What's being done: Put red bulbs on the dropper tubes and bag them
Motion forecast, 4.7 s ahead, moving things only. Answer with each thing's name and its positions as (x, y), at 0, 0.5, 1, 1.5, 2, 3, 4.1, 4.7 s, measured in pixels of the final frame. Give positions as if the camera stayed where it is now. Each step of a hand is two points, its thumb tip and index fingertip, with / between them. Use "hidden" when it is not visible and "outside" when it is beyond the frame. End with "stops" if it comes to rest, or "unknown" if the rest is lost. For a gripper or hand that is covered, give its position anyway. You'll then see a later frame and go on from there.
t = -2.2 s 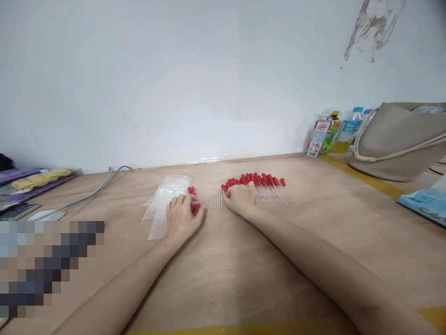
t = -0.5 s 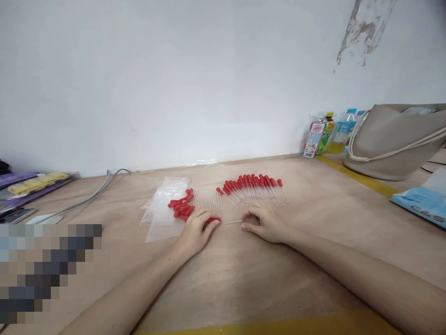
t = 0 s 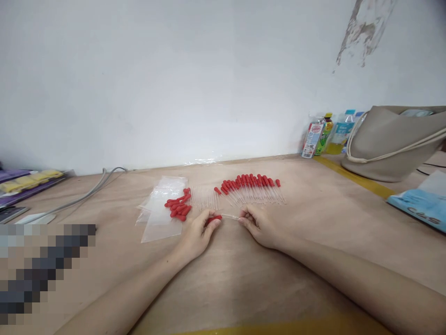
red rubber bulb: (216, 218) (218, 225) (219, 227) (219, 227) (235, 184) hidden hidden hidden
clear dropper tube: (233, 218) (235, 222) (236, 224) (233, 226) (245, 193) hidden hidden hidden
red rubber bulb: (187, 191) (187, 191) (187, 191) (187, 191) (187, 191) (187, 191) (189, 187) (208, 220)
left hand: (218, 220)/(219, 220) (220, 226)/(223, 228) (225, 229)/(226, 230) (223, 231)/(226, 229) (221, 228)/(224, 225) (220, 228)/(224, 227) (188, 189)/(185, 194) (204, 222)/(204, 222)
right hand: (242, 219)/(242, 222) (241, 222)/(239, 224) (241, 222)/(241, 228) (237, 222)/(240, 235) (246, 189)/(250, 198) (223, 193)/(226, 195) (219, 198)/(222, 198) (225, 186)/(227, 190)

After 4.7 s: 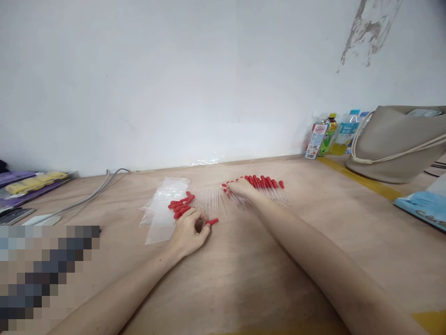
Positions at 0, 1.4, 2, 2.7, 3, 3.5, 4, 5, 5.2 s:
red rubber bulb: (212, 221) (221, 219) (224, 225) stops
clear dropper tube: (224, 198) (236, 218) (237, 223) (237, 228) stops
left hand: (208, 224)/(208, 224) (223, 222)/(227, 219) (226, 227)/(231, 228) (229, 233)/(230, 230) (225, 228)/(228, 223) (225, 229)/(229, 223) (227, 231)/(230, 227) (225, 229)/(224, 235) (224, 229)/(221, 237)
right hand: (229, 187)/(230, 192) (242, 220)/(240, 220) (242, 222)/(240, 224) (240, 225)/(242, 231) (237, 225)/(234, 225) (243, 226)/(233, 220) (241, 226)/(233, 230) (244, 225)/(240, 228) (244, 225)/(239, 227)

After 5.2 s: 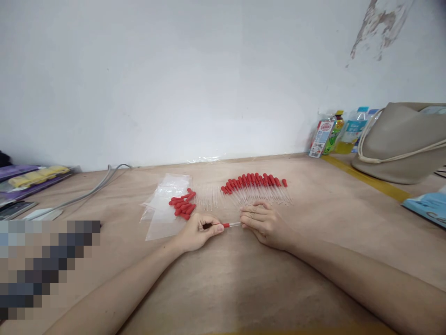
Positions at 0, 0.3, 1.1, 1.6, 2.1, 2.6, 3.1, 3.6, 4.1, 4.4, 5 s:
red rubber bulb: (224, 225) (223, 217) (227, 190) hidden hidden hidden hidden hidden hidden hidden hidden
clear dropper tube: (238, 224) (238, 216) (235, 199) hidden hidden hidden hidden hidden hidden hidden hidden
red rubber bulb: hidden hidden (191, 192) (191, 192) (191, 192) (191, 191) (217, 212) (219, 218) (223, 216) (225, 221) (228, 229)
clear dropper tube: hidden hidden hidden hidden (228, 204) (220, 210) (237, 219) (245, 222) (240, 216) (239, 221) (240, 226)
left hand: (225, 227)/(222, 235) (223, 225)/(223, 214) (222, 227)/(225, 221) (202, 207)/(200, 204) (197, 194)/(192, 194) (194, 189)/(191, 191) (216, 209)/(221, 204) (224, 219)/(223, 216) (224, 217)/(228, 215) (228, 224)/(229, 221) (229, 230)/(234, 230)
right hand: (246, 224)/(240, 225) (246, 217)/(245, 218) (235, 190)/(243, 198) (228, 201)/(233, 205) (233, 200)/(233, 203) (211, 225)/(218, 215) (243, 231)/(237, 226) (249, 224)/(255, 225) (245, 219)/(242, 220) (243, 222)/(240, 224) (243, 227)/(237, 227)

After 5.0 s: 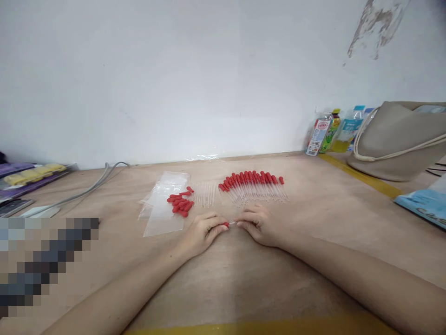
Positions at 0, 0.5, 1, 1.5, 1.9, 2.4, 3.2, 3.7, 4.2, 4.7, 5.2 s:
red rubber bulb: (224, 225) (221, 223) (217, 220) (218, 224) (219, 225) (219, 221) (226, 185) hidden hidden hidden hidden
clear dropper tube: (236, 222) (235, 221) (234, 218) (235, 221) (233, 223) (234, 222) (232, 193) hidden hidden hidden hidden
red rubber bulb: (190, 189) (190, 189) (190, 189) (190, 189) (190, 189) (190, 189) (190, 189) (190, 189) (190, 189) (190, 187) (205, 192)
clear dropper tube: hidden hidden hidden hidden hidden hidden hidden hidden hidden (230, 224) (235, 212)
left hand: (226, 227)/(230, 226) (227, 224)/(228, 224) (226, 223)/(227, 220) (228, 227)/(229, 225) (228, 227)/(228, 228) (224, 225)/(227, 211) (218, 223)/(221, 216) (217, 224)/(220, 218) (195, 202)/(197, 200) (189, 189)/(192, 193) (204, 193)/(205, 191)
right hand: (239, 223)/(233, 223) (238, 223)/(234, 223) (243, 219)/(239, 221) (239, 221)/(240, 226) (235, 222)/(239, 230) (241, 224)/(239, 228) (229, 188)/(235, 194) (220, 191)/(224, 194) unknown

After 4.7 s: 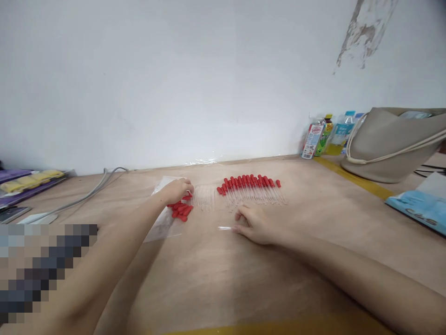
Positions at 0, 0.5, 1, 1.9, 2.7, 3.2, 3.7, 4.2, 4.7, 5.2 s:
red rubber bulb: (189, 192) (204, 197) (218, 215) (220, 228) (220, 230) (245, 185) (257, 177) hidden hidden hidden
clear dropper tube: (229, 228) (234, 216) (233, 215) (235, 223) (233, 228) (253, 195) hidden hidden hidden hidden
red rubber bulb: hidden hidden (185, 198) (185, 198) (185, 198) (185, 198) (185, 198) (185, 198) (187, 194) (215, 204)
clear dropper tube: hidden hidden hidden hidden hidden hidden hidden hidden (215, 199) (239, 202)
left hand: (188, 193)/(191, 197) (203, 198)/(205, 195) (222, 219)/(223, 217) (226, 230)/(227, 229) (226, 231)/(229, 231) (222, 227)/(223, 225) (222, 226)/(223, 227) (187, 193)/(186, 195) (188, 197)/(189, 196) (215, 206)/(218, 201)
right hand: (236, 229)/(239, 223) (238, 218)/(239, 220) (239, 220)/(234, 219) (240, 224)/(232, 226) (235, 227)/(237, 236) (252, 192)/(254, 199) (255, 178)/(260, 184) (216, 198)/(218, 197) (216, 198)/(220, 200) (246, 208)/(239, 203)

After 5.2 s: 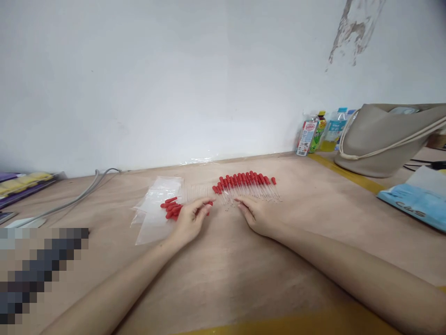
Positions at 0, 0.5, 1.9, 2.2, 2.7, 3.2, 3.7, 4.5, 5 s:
red rubber bulb: (209, 203) (215, 211) (214, 215) (217, 220) (216, 223) (217, 226) (232, 190) hidden hidden
clear dropper tube: (233, 201) (232, 212) (231, 216) (233, 218) (232, 220) (232, 224) (241, 201) hidden hidden
left hand: (209, 205)/(213, 200) (216, 216)/(211, 214) (218, 218)/(219, 214) (220, 222)/(223, 220) (223, 224)/(224, 223) (225, 228)/(227, 227) (219, 222)/(218, 211) (185, 195)/(183, 190) (193, 198)/(194, 197)
right hand: (241, 207)/(234, 202) (236, 215)/(236, 218) (236, 219)/(235, 221) (238, 218)/(235, 219) (238, 219)/(238, 223) (234, 222)/(239, 229) (242, 204)/(245, 212) (210, 193)/(216, 196) (209, 198)/(212, 199)

